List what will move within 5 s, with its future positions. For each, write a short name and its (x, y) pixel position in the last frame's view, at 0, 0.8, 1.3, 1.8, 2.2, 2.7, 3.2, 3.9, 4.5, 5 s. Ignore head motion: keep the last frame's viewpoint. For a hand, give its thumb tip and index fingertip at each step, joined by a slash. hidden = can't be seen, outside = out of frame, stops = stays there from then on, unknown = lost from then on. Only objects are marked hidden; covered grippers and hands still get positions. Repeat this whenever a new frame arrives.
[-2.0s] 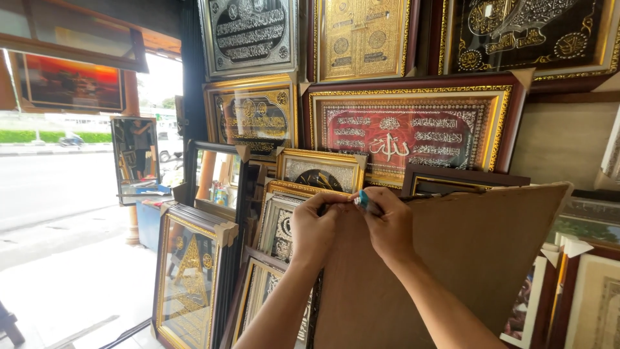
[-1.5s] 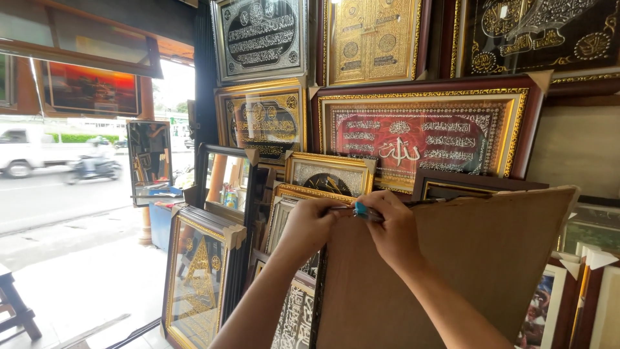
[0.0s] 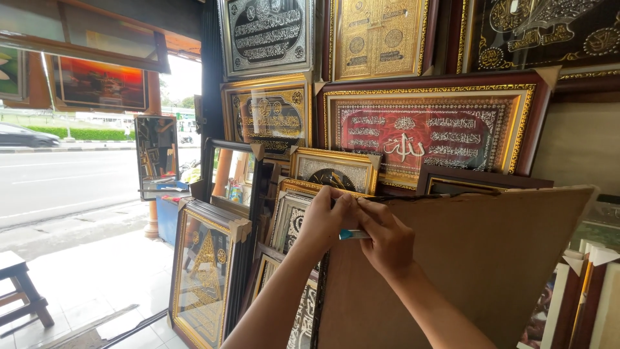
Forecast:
landscape painting on brown backing board: (446, 281) (452, 289) (442, 291) (447, 294) (448, 293) (449, 296) (440, 294) (455, 294) (469, 292) (470, 288)
small blue stapler: (356, 235) (374, 216) (366, 215) (376, 216) (377, 216) (377, 217) (403, 206) (394, 217) (390, 230) (407, 208)
left hand: (349, 196)/(347, 200) (350, 204)/(352, 206) (348, 205)/(349, 205) (355, 210)/(355, 206) (357, 211)/(358, 209) (359, 212)/(361, 212) (358, 206)/(361, 207) (360, 214)/(357, 206) (376, 217)/(376, 207) (378, 213)/(381, 210)
right hand: (360, 218)/(351, 210) (370, 226)/(368, 226) (356, 220)/(362, 231) (372, 220)/(386, 220) (372, 222)/(392, 224) (372, 225)/(394, 232) (389, 214)/(393, 236) (397, 218)/(378, 202) (390, 211)/(388, 206) (390, 213)/(389, 201)

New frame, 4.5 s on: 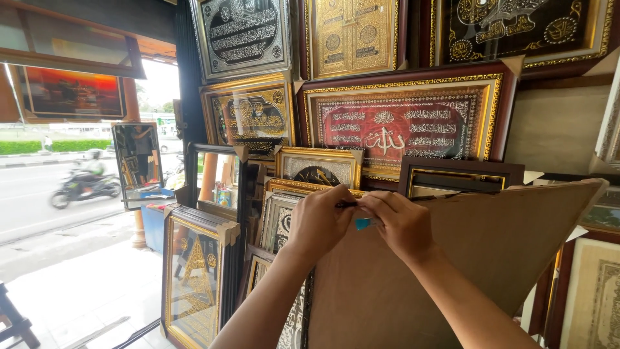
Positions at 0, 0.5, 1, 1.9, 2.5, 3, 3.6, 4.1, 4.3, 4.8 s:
landscape painting on brown backing board: (441, 276) (441, 273) (447, 275) (434, 274) (421, 276) (416, 286) (446, 279) (453, 287) (462, 292) (461, 296)
small blue stapler: (365, 224) (380, 202) (382, 208) (364, 203) (358, 201) (361, 205) (403, 205) (362, 198) (357, 199) (344, 199)
left hand: (352, 212)/(352, 203) (354, 208)/(356, 205) (364, 198)/(352, 192) (348, 205)/(352, 201) (346, 207)/(350, 203) (343, 210)/(350, 203) (341, 216)/(341, 210) (341, 212)/(337, 200) (336, 216)/(325, 198) (332, 236)/(328, 232)
right hand: (365, 205)/(362, 201) (365, 207)/(363, 196) (370, 200)/(371, 203) (361, 212)/(364, 214) (353, 209)/(371, 216) (354, 216)/(373, 212) (388, 221)/(398, 212) (348, 209)/(368, 219) (345, 212)/(363, 221) (323, 207)/(345, 216)

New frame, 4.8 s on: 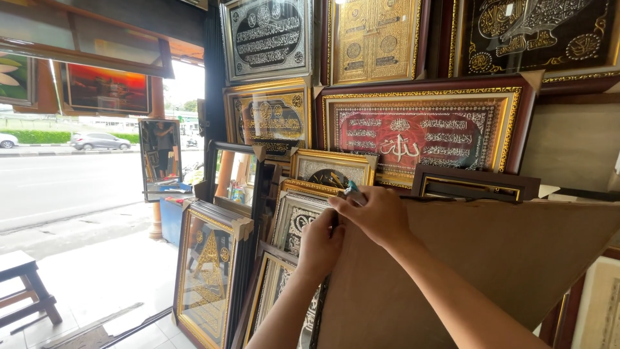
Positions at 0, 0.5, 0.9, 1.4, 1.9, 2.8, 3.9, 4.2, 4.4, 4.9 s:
landscape painting on brown backing board: (455, 286) (436, 276) (422, 266) (427, 264) (437, 269) (434, 277) (431, 278) (436, 279) (426, 275) (426, 272)
small blue stapler: (356, 194) (341, 185) (345, 185) (368, 178) (369, 198) (361, 204) (360, 212) (371, 212) (374, 212) (367, 213)
left hand: (343, 229)/(339, 224) (350, 214)/(342, 218) (348, 213)/(343, 208) (347, 201)/(355, 192) (350, 202)/(355, 201) (352, 213)/(353, 230) (342, 231)/(345, 230) (351, 240)/(356, 225) (351, 242)/(354, 213) (339, 224)/(345, 221)
right hand: (337, 199)/(355, 209) (330, 195)/(348, 210) (335, 193)/(355, 206) (347, 192)/(371, 204) (375, 200)/(371, 208) (363, 197)/(373, 223) (348, 222)/(356, 229) (355, 219)/(362, 226) (353, 220)/(359, 224) (349, 218)/(365, 229)

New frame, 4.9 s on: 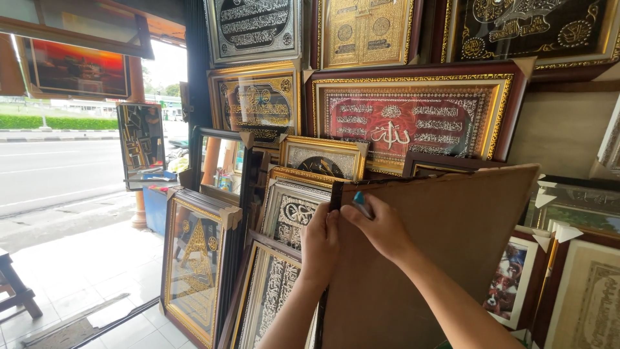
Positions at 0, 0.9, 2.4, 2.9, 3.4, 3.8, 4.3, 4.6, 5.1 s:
landscape painting on brown backing board: (421, 264) (423, 269) outside outside (433, 271) (428, 274) (437, 274) (436, 272) (448, 278)
small blue stapler: (362, 204) (350, 217) hidden outside (409, 208) (377, 196) (380, 204) (387, 200) (375, 198)
left hand: (333, 214)/(339, 211) (345, 228)/(348, 220) outside outside (355, 221)/(367, 205) (347, 213)/(349, 202) (341, 210)/(346, 204) (338, 209)/(347, 199) (340, 210)/(332, 192)
right hand: (343, 209)/(359, 219) (355, 210)/(362, 227) outside outside (387, 200)/(379, 202) (354, 203)/(372, 213) (353, 205)/(354, 201) (364, 196)/(360, 193) (354, 203)/(351, 198)

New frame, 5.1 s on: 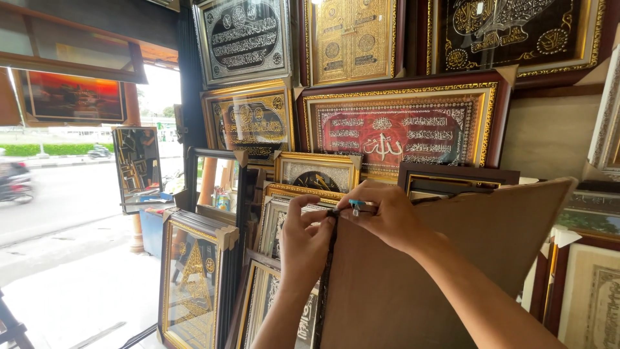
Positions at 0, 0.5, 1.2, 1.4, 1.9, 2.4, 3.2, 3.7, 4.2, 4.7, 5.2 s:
landscape painting on brown backing board: (436, 281) (447, 283) (431, 277) (430, 278) (434, 279) (436, 280) (430, 279) (422, 282) (416, 285) (391, 285) (422, 305)
small blue stapler: (361, 207) (356, 203) (342, 210) (337, 206) (339, 206) (334, 208) (339, 206) (335, 210) (332, 207) (359, 204) (417, 230)
left hand: (329, 221)/(321, 204) (332, 219)/(332, 203) (315, 215)/(315, 206) (312, 214)/(316, 207) (309, 213)/(316, 209) (316, 219)/(298, 206) (311, 210)/(315, 208) (311, 211)/(301, 212) (311, 210)/(296, 208) (346, 212)/(327, 214) (399, 239)/(374, 240)
right hand: (342, 213)/(339, 209) (345, 204)/(342, 202) (329, 212)/(322, 206) (325, 212)/(321, 205) (321, 211)/(319, 207) (327, 210)/(322, 206) (321, 210)/(322, 206) (325, 217)/(320, 204) (327, 215)/(334, 209) (357, 215)/(360, 204) (414, 247)/(415, 223)

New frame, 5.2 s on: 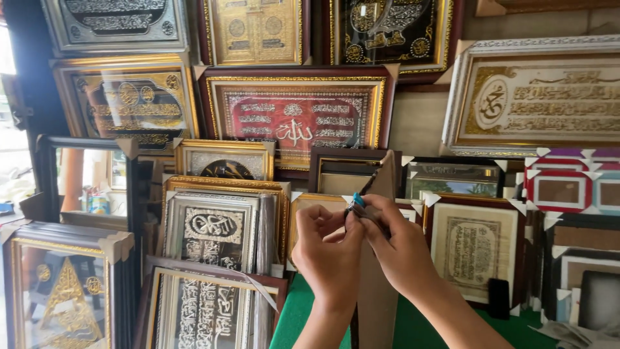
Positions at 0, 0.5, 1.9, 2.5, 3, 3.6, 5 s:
landscape painting on brown backing board: (376, 271) (408, 271) (422, 279) (411, 268) (419, 268) (421, 269) (402, 263)
small blue stapler: (362, 207) (408, 211) (412, 219) (435, 216) (424, 231) (421, 201) (391, 198)
left hand: (351, 217)/(331, 221) (390, 217)/(368, 221) (406, 237)/(385, 231) (384, 231)/(388, 219) (388, 237)/(387, 222) (391, 221)/(391, 212) (361, 216)/(368, 218)
right hand: (362, 223)/(359, 201) (406, 226)/(401, 188) (415, 237)/(410, 198) (413, 217)/(402, 202) (397, 218)/(396, 209) (390, 210)/(387, 212) (362, 212)/(370, 215)

